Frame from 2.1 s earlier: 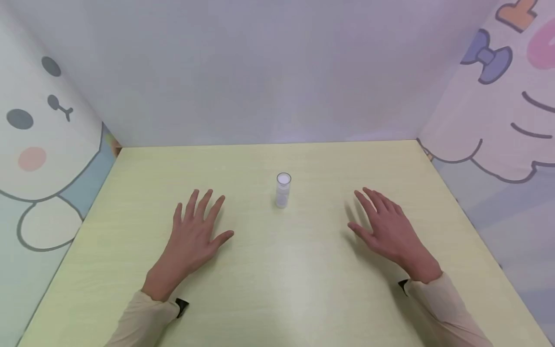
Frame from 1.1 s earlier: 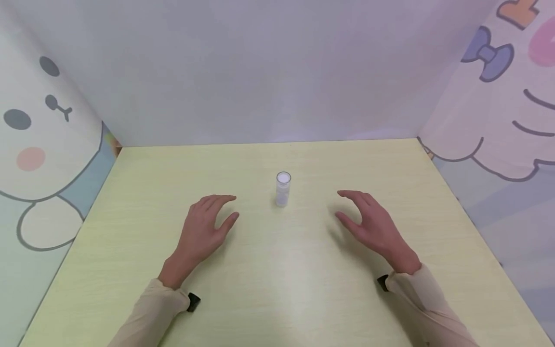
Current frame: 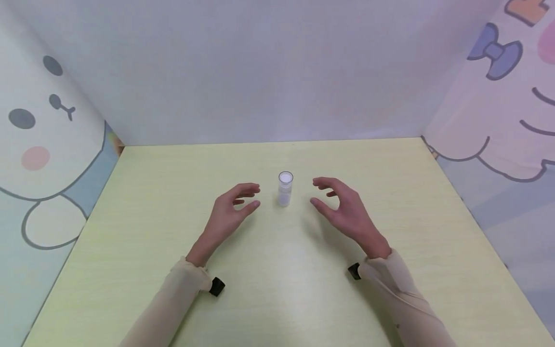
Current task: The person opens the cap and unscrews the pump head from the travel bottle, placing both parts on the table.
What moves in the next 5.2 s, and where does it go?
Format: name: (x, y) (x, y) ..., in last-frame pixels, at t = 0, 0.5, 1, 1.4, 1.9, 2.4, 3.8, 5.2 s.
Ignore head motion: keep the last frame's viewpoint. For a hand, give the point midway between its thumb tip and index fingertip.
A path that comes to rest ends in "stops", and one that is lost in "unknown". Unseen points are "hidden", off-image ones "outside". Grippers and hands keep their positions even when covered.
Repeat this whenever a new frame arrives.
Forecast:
clear travel bottle body: (284, 197) (284, 197) (284, 197) (283, 197) (284, 197) (283, 195) (271, 191) (276, 199)
white pump head: (285, 181) (285, 181) (285, 181) (285, 181) (286, 182) (288, 180) (292, 179) (296, 197)
clear plastic cap: (285, 179) (285, 179) (285, 179) (285, 179) (286, 180) (289, 178) (294, 177) (299, 197)
left hand: (258, 196) (269, 193) (278, 192) (281, 193) (282, 192) (283, 190) (283, 190) (283, 202)
right hand: (314, 192) (302, 187) (292, 185) (286, 183) (286, 183) (290, 181) (291, 181) (288, 201)

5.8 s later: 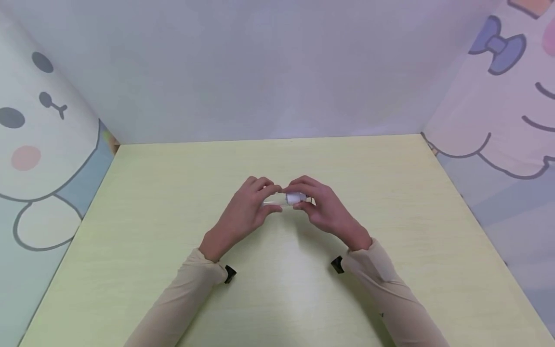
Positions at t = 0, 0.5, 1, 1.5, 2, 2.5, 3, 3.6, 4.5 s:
clear travel bottle body: (274, 200) (273, 200) (270, 203) (269, 204) (267, 206) stops
white pump head: (295, 199) (294, 199) (291, 201) (289, 201) (286, 202) (286, 201) (285, 200) stops
clear plastic cap: (298, 199) (298, 198) (298, 200) (304, 199) (310, 197) (313, 195) stops
left hand: (282, 202) (280, 203) (278, 207) (276, 209) (275, 211) stops
right hand: (288, 201) (289, 202) (289, 205) (294, 205) (302, 202) (305, 200) (308, 202) (311, 206) (306, 199)

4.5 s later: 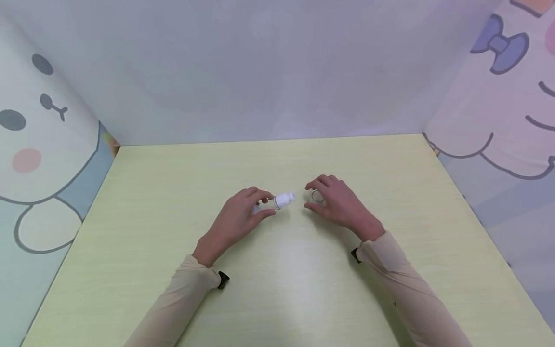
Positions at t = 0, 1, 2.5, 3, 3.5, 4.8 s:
clear travel bottle body: (265, 205) (267, 203) (270, 203) (274, 205) (275, 208) (279, 207)
left hand: (273, 210) (276, 205) (281, 204) (285, 208) stops
right hand: (307, 201) (296, 199) (288, 198) (288, 203) (287, 206) (289, 199)

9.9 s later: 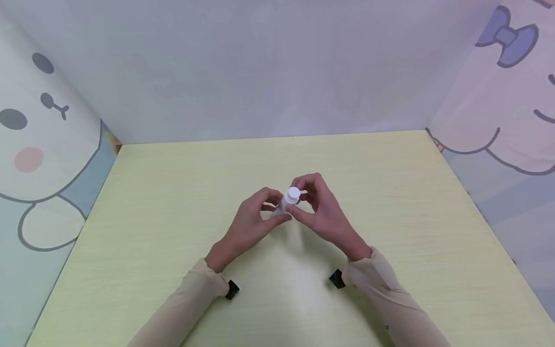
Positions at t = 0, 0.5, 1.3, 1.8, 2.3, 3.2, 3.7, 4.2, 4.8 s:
clear travel bottle body: (280, 208) (282, 207) (281, 206) (281, 206) (281, 206) (280, 206) (281, 206) (278, 205) (269, 202)
left hand: (288, 211) (289, 211) (289, 210) (288, 211) (288, 211) (287, 210) (286, 211) (282, 211) (272, 207)

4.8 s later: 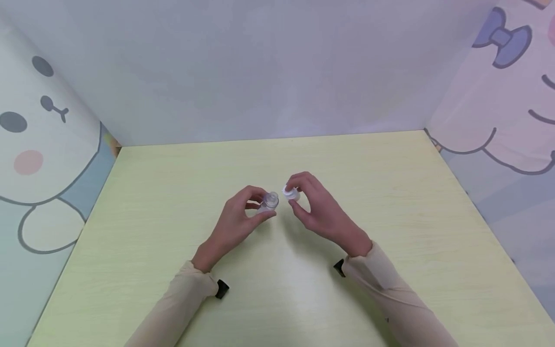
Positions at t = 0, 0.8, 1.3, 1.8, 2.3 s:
left hand: (271, 208) (266, 204) (264, 202) (262, 201) (263, 195)

